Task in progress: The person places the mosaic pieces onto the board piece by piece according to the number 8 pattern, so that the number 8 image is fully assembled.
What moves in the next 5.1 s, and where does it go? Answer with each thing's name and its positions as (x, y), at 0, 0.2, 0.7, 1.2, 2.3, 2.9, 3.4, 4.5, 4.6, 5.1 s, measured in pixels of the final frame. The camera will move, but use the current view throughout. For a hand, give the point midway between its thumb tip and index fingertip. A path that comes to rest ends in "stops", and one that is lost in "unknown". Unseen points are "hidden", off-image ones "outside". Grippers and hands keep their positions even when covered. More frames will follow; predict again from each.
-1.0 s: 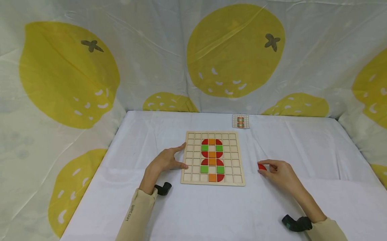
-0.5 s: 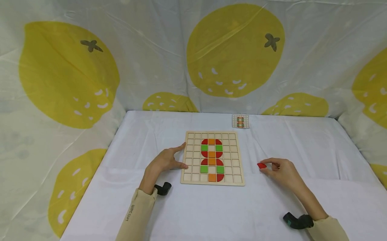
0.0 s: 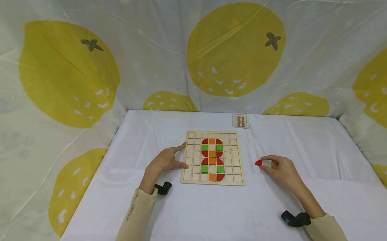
red quarter-circle mosaic piece: (259, 163) (259, 160) (254, 159) (254, 158) (221, 165) (206, 175) stops
right hand: (258, 164) (260, 163) (254, 160) (252, 160) (219, 169) (203, 178) stops

